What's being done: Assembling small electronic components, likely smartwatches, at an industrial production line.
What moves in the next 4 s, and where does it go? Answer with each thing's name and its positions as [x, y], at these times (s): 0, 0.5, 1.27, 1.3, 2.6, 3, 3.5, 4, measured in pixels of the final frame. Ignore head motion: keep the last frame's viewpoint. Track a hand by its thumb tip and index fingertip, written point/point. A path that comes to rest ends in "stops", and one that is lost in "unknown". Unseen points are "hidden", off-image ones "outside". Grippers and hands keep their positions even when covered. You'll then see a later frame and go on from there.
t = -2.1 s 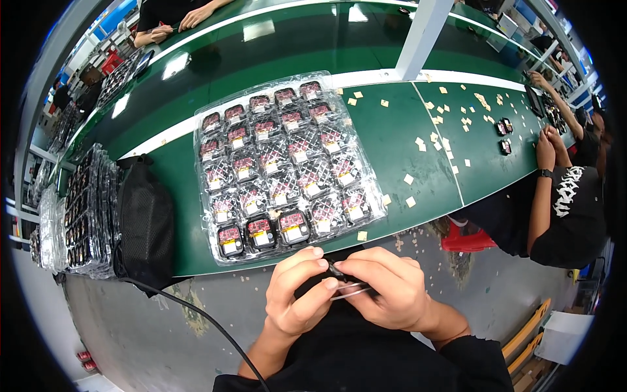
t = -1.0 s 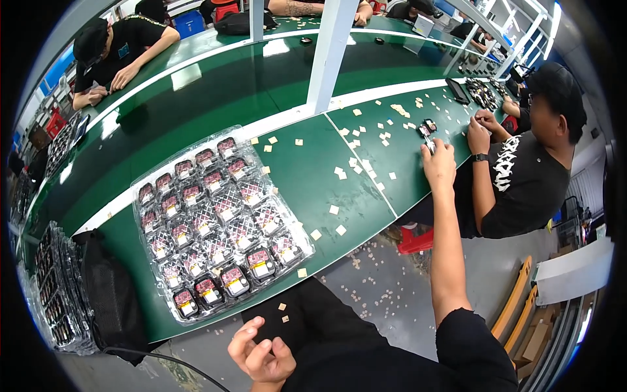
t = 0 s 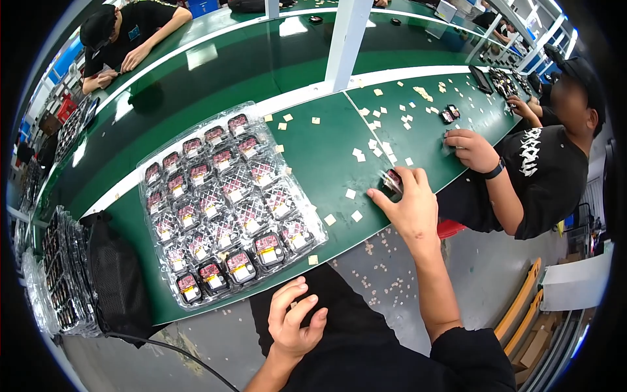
metal tweezers: hidden [344, 274] [292, 283] [292, 284] [298, 286] stops
open black smartwatch case: [393, 181] [323, 291] [252, 299] [252, 299] [261, 304] [266, 301] stops
left hand: [330, 307]/[314, 296] [329, 295]/[325, 289] [282, 312]/[253, 269] [280, 313]/[253, 268] [283, 320]/[258, 274] [293, 316]/[263, 275] stops
right hand: [375, 190]/[398, 173] [321, 316]/[323, 277] [305, 289]/[308, 277] [304, 290]/[307, 280] stops

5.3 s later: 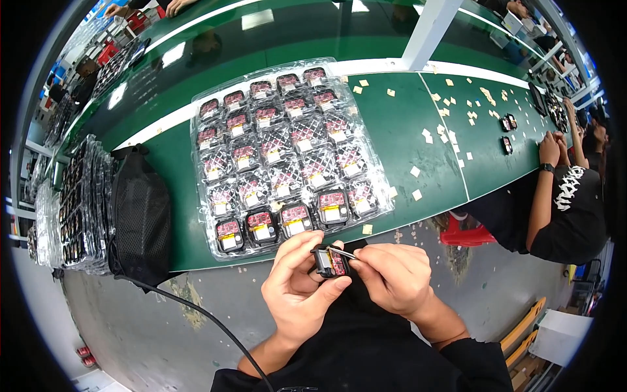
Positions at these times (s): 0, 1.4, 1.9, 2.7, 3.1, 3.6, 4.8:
metal tweezers: [346, 254] [503, 137] [481, 168] [376, 269] [357, 262] [355, 261] [348, 259]
open black smartwatch case: [331, 262] [367, 194] stops
open black smartwatch case: [506, 145] hidden [470, 166] [337, 271] [334, 270] stops
left hand: [347, 281]/[318, 238] [309, 251]/[276, 218] [318, 283]/[301, 248] [331, 294]/[324, 243] [341, 293]/[318, 246] stops
right hand: [357, 260]/[363, 254] [502, 143]/[507, 135] [464, 183]/[480, 155] [366, 281]/[377, 255] [368, 268]/[367, 257] [360, 266]/[365, 256] [359, 265]/[361, 255]

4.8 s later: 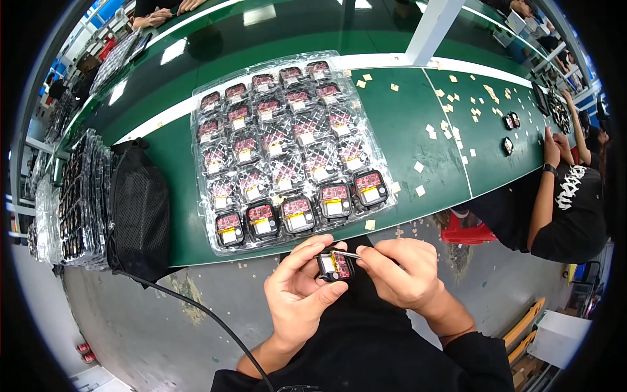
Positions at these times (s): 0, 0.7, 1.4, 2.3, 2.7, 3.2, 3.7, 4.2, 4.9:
metal tweezers: [351, 255] [348, 255] [395, 230] [507, 147] [414, 278] [361, 253] [364, 248] stops
open black smartwatch case: [335, 265] [328, 266] [235, 229] [221, 189] stops
open black smartwatch case: [507, 146] [507, 146] [507, 146] [504, 146] [397, 250] [349, 255] [356, 257] stops
left hand: [347, 289]/[322, 244] [336, 284]/[317, 238] [257, 242]/[214, 221] [244, 216]/[219, 193] [370, 279]/[352, 215] [333, 284]/[324, 222] [354, 286]/[340, 228] [358, 287]/[344, 230] [360, 282]/[344, 229]
right hand: [362, 261]/[364, 250] [369, 261]/[362, 247] [392, 237]/[401, 225] [501, 144]/[510, 145] [369, 280]/[401, 240] [371, 257]/[374, 239] [375, 251]/[377, 247] [371, 255]/[377, 244] [379, 252]/[379, 244]

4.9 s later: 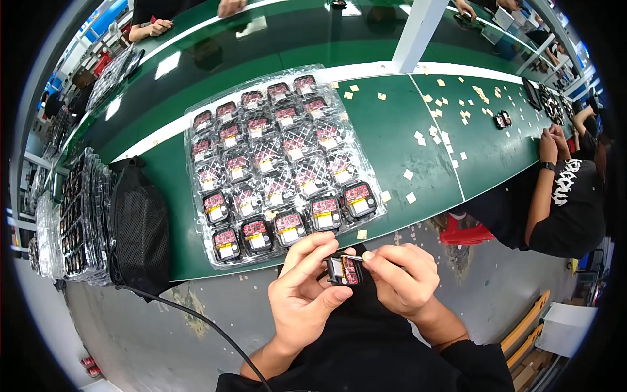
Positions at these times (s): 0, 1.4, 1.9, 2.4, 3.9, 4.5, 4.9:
metal tweezers: [357, 258] hidden hidden [424, 240] [329, 261] [336, 258] [338, 258]
open black smartwatch case: [344, 270] [243, 192] stops
open black smartwatch case: [500, 122] [500, 122] [496, 124] [394, 227] [311, 276] [317, 272] [316, 270]
left hand: [351, 291]/[333, 241] [262, 221]/[239, 198] [276, 241]/[252, 214] [356, 266]/[342, 244] [331, 302]/[307, 249] [336, 293]/[312, 245] [334, 292]/[308, 244]
right hand: [371, 260]/[369, 254] [459, 157]/[461, 153] [493, 126]/[501, 126] [394, 241]/[399, 224] [350, 271]/[344, 257] [352, 261]/[348, 251] [352, 259]/[351, 250]

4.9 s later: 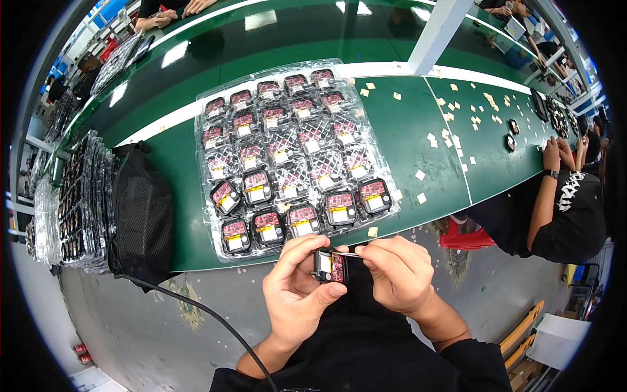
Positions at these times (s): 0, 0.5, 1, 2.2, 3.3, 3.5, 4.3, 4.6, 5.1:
metal tweezers: [350, 254] [348, 255] [400, 224] hidden [405, 244] [405, 243] [393, 247] stops
open black smartwatch case: [330, 266] [336, 267] [291, 213] [293, 176] stops
open black smartwatch case: [509, 142] [509, 142] [509, 142] [503, 137] [449, 240] [448, 234] [433, 247] [422, 248] [414, 252]
left hand: [345, 289]/[321, 238] [354, 289]/[327, 240] [305, 220]/[281, 198] [384, 255]/[368, 226] [408, 274]/[400, 229] [408, 279]/[386, 226] [403, 283]/[380, 227] [398, 280]/[374, 228] [394, 282]/[372, 228]
right hand: [364, 256]/[364, 246] [365, 260]/[361, 248] [405, 224]/[406, 219] [494, 142]/[503, 135] [409, 249]/[411, 236] [408, 252]/[409, 239] [401, 254]/[411, 242] [398, 253]/[408, 241] [396, 255]/[405, 243]

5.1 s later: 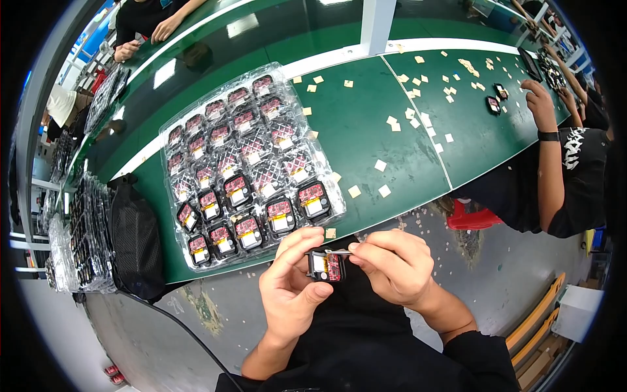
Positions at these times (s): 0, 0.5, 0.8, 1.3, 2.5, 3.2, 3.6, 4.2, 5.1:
metal tweezers: [341, 252] [339, 252] [339, 252] [338, 255] [490, 117] [393, 270] [326, 261] [310, 260] [312, 262]
open black smartwatch case: [326, 266] [322, 265] [324, 266] [316, 264] [266, 173] stops
open black smartwatch case: [493, 106] [493, 106] [493, 106] [493, 106] [493, 106] [303, 265] [209, 284] [188, 287] [197, 286]
left hand: [335, 291]/[317, 233] [333, 287]/[312, 233] [339, 288]/[315, 233] [331, 288]/[304, 235] [283, 203]/[264, 179] [341, 292]/[318, 222] [298, 301]/[287, 239] [292, 303]/[283, 243] [300, 302]/[285, 243]
right hand: [352, 258]/[355, 246] [349, 255]/[353, 244] [349, 258]/[352, 245] [349, 257]/[351, 245] [485, 117]/[497, 112] [348, 280]/[367, 228] [334, 265]/[327, 252] [330, 260]/[319, 258] [328, 262]/[323, 255]

